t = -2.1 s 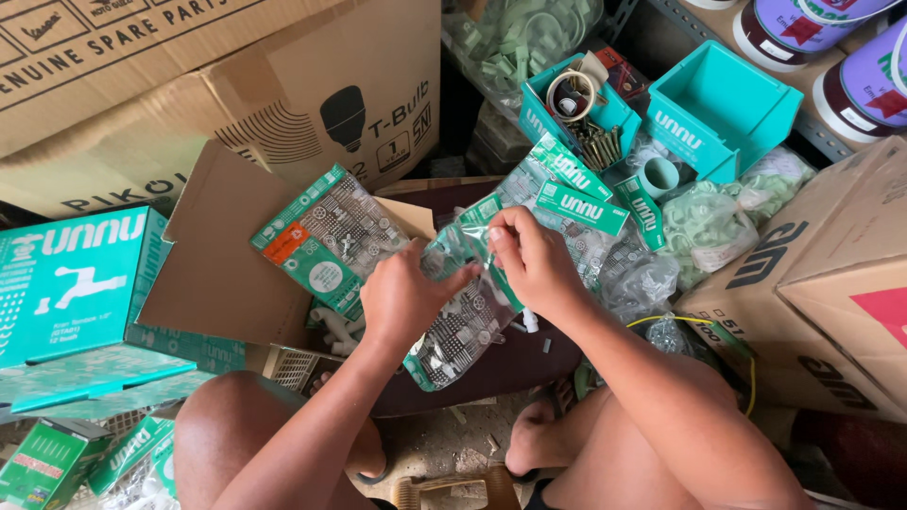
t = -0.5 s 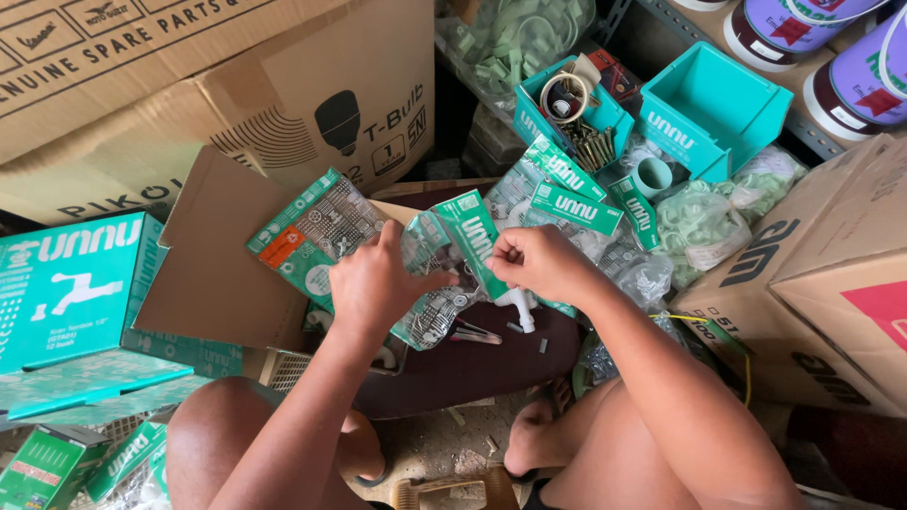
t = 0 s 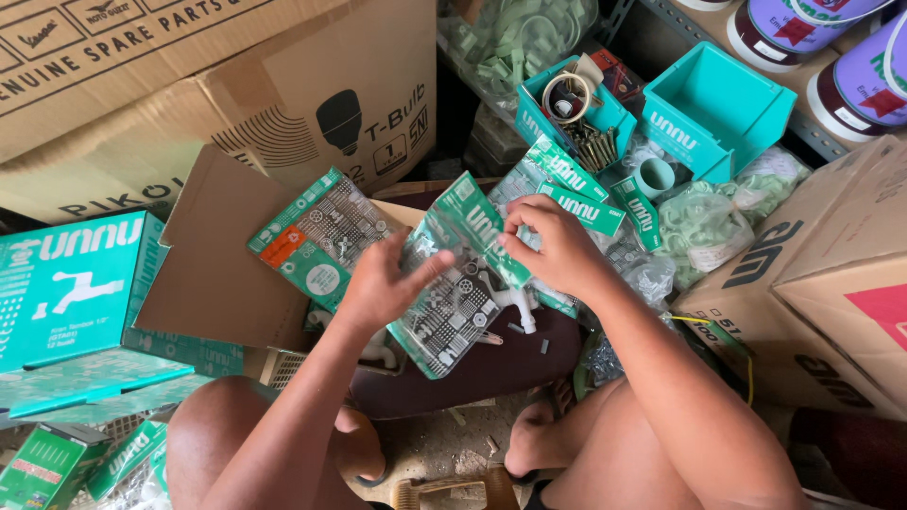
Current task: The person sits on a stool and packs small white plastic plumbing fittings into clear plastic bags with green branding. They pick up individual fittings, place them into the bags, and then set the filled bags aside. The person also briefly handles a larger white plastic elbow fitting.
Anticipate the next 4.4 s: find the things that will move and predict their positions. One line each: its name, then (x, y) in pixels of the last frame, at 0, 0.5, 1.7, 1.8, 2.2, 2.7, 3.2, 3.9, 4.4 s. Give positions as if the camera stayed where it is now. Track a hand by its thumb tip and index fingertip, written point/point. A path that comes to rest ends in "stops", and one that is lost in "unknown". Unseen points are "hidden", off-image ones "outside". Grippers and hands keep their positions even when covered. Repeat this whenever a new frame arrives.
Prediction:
clear bag with green UNNU header: (453, 280) (456, 293) (411, 261) (411, 261) (412, 262) (414, 265) (461, 294) (447, 272) (457, 286)
white plastic tap: (520, 302) (520, 302) (520, 302) (503, 305) (484, 292) (500, 241) (396, 267) (380, 294) hidden
left hand: (453, 267)/(419, 265) (459, 264)/(452, 251) (375, 218)/(379, 231) (376, 219)/(380, 232) (375, 217)/(380, 229) (378, 220)/(383, 236) (401, 235)/(405, 243) (387, 228)/(396, 237) (434, 227)/(438, 253)
right hand: (508, 239)/(512, 235) (490, 245)/(490, 220) (522, 275)/(508, 274) (520, 273)/(509, 273) (521, 276)/(519, 264) (570, 226)/(569, 202) (510, 235)/(514, 211) (505, 247)/(504, 230) (494, 291)/(476, 259)

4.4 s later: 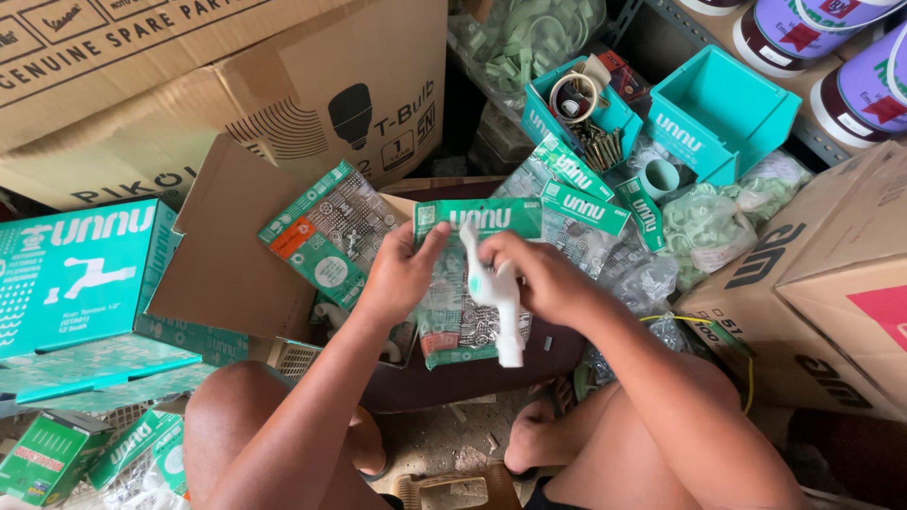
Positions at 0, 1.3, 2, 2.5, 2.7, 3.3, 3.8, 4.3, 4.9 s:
clear bag with green UNNU header: (468, 283) (467, 278) (471, 271) (462, 260) (462, 249) (439, 235) (446, 236) (448, 238) (469, 247)
white plastic tap: (495, 289) (493, 245) (467, 290) (455, 282) (454, 262) (440, 259) (445, 269) (439, 268) (464, 268)
small clear zip bag with a fitting inside: (531, 299) (531, 299) (531, 299) (531, 299) (531, 299) (531, 299) (523, 297) (508, 271) hidden
left hand: (447, 225)/(450, 250) (450, 239)/(437, 240) (458, 245)/(450, 245) (447, 228)/(440, 243) (435, 224)/(436, 239) (406, 205)/(405, 228) (406, 209)/(409, 233) (408, 219)/(409, 240) (452, 225)/(445, 247)
right hand: (503, 289)/(487, 257) (517, 255)/(516, 223) (483, 285)/(475, 273) (473, 286)/(460, 253) (483, 278)/(477, 251) (507, 251)/(510, 246) (531, 277)/(526, 278) (520, 265)/(518, 262) (477, 260)/(474, 251)

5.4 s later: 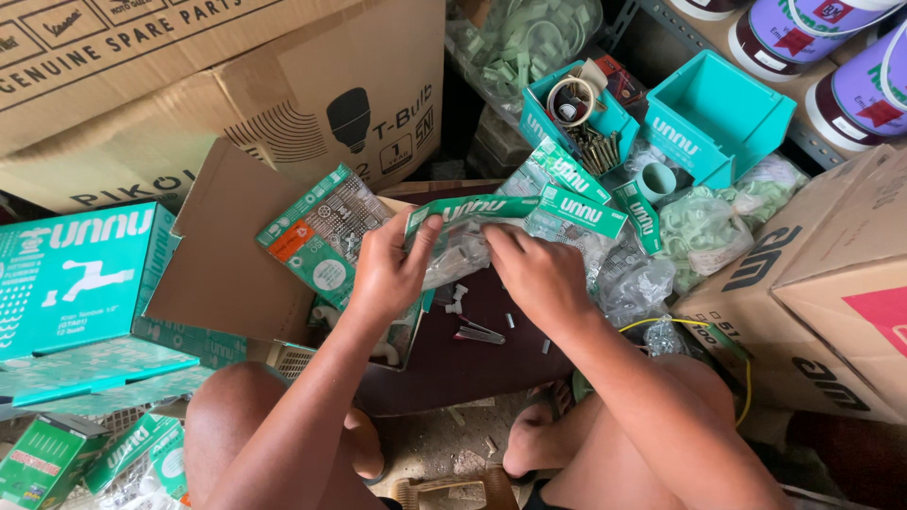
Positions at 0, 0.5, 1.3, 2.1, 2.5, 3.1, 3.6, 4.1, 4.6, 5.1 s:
clear bag with green UNNU header: (462, 241) (444, 230) (473, 232) (489, 232) (484, 218) (480, 224) (478, 215) (475, 224) (481, 233) (479, 242)
white plastic tap: (453, 264) (453, 263) (476, 287) (501, 281) (484, 271) (477, 274) (474, 264) (480, 270) (485, 275) (478, 285)
left hand: (438, 220)/(434, 243) (403, 194)/(418, 210) (436, 227)/(448, 220) (442, 248)/(451, 226) (420, 225)/(397, 192) (418, 221)/(428, 221) (429, 226)/(430, 221) (446, 233)/(450, 228) (435, 224)/(468, 219) (441, 239)/(465, 224)
right hand: (497, 240)/(488, 233) (497, 274)/(538, 240) (508, 230)/(503, 224) (551, 200)/(537, 208) (548, 204)/(575, 175) (559, 206)/(549, 216) (541, 217)/(535, 216) (529, 219)/(552, 169) (534, 213)/(523, 205) (500, 235)/(521, 193)

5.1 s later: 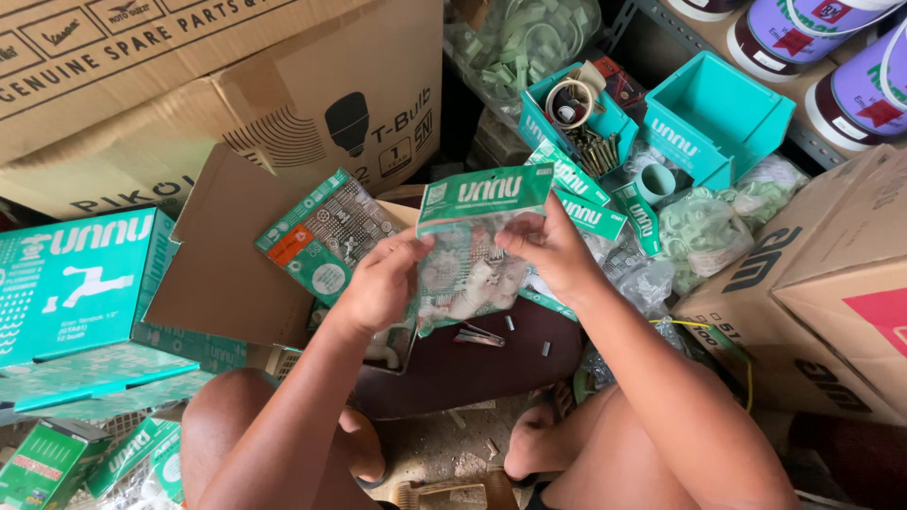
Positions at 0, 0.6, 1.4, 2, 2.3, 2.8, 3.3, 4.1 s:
clear bag with green UNNU header: (478, 246) (475, 234) (477, 207) (493, 176) (461, 180) (501, 199) (553, 208) (570, 232)
white plastic tap: (476, 289) (475, 279) (486, 259) (487, 231) (453, 225) (482, 254) (536, 239) (553, 255)
left hand: (439, 244)/(462, 229) (402, 225)/(422, 223) (442, 244)/(448, 249) (494, 252)/(457, 211) (482, 249)/(474, 223) (464, 260)/(466, 248) (458, 237)/(448, 217) (422, 226)/(419, 212)
right hand: (498, 240)/(520, 197) (529, 217)/(517, 208) (552, 191)/(533, 181) (493, 243)/(516, 223) (473, 282)/(465, 235) (551, 218)/(548, 218) (578, 211)/(576, 213) (604, 225)/(623, 234)

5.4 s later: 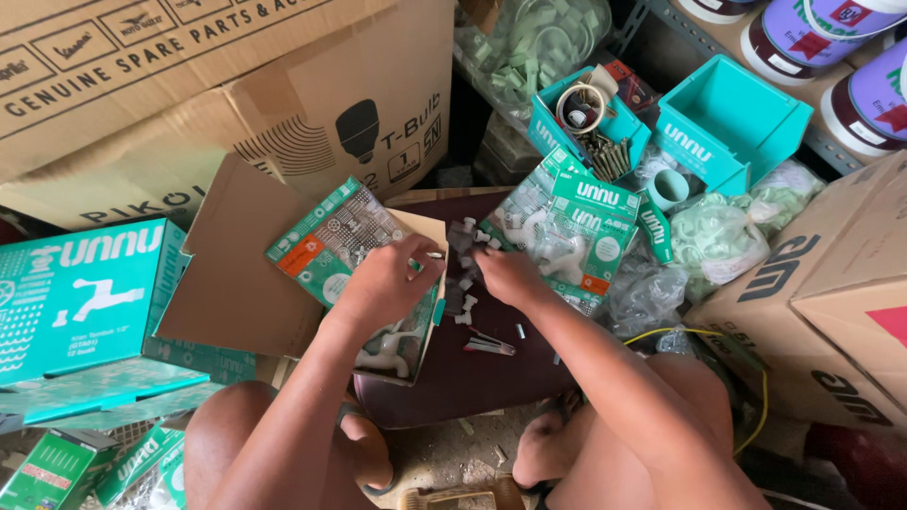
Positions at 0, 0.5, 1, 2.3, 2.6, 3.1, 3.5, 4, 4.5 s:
small clear zip bag with red strip: hidden (462, 250) (462, 250) (444, 229) (444, 244) (458, 259) (464, 276) (476, 286) (475, 290)
small white plastic fitting: (462, 317) (462, 317) (462, 317) (462, 317) (466, 303) (474, 278) (480, 257) (498, 257) (497, 268)
left hand: (437, 268)/(436, 252) (448, 268)/(442, 251) (447, 272)/(441, 254) (432, 216)/(431, 205) (440, 228)/(442, 228) (460, 238)/(469, 245) (463, 257)/(465, 250) (476, 274)/(480, 257) (484, 280)/(467, 266)
right hand: (492, 267)/(480, 260) (489, 282)/(491, 266) (457, 291)/(468, 273) (466, 268)/(464, 267) (455, 323)/(454, 311) (457, 315)/(451, 313) (481, 262)/(470, 248) (502, 265)/(498, 243) (505, 274)/(495, 256)

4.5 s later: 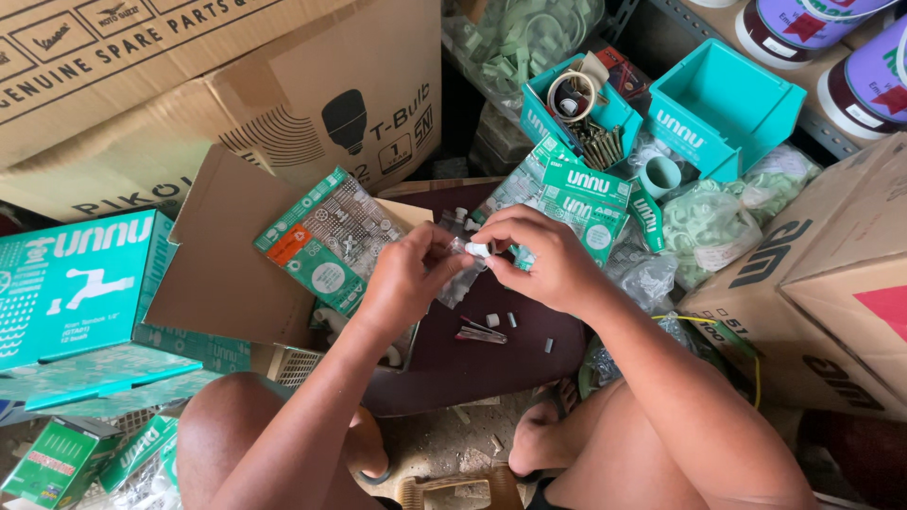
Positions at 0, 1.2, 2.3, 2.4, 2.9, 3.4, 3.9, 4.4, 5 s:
small white plastic fitting: (476, 249) (476, 254) (471, 250) (471, 254) (469, 256) (473, 260) (471, 258) (466, 272) (464, 270)
left hand: (470, 263)/(454, 250) (471, 248)/(474, 257) (480, 253)/(480, 257) (481, 252)/(481, 255) (487, 252)/(491, 246) (486, 265)/(488, 251) (485, 259)/(486, 246) (483, 255)/(485, 244) (465, 238)/(465, 240)
right hand: (488, 256)/(477, 239) (485, 264)/(478, 237) (480, 269)/(480, 244) (482, 263)/(483, 248) (486, 261)/(482, 259) (492, 265)/(496, 257) (482, 276)/(483, 265) (490, 265)/(490, 249) (495, 252)/(493, 247)

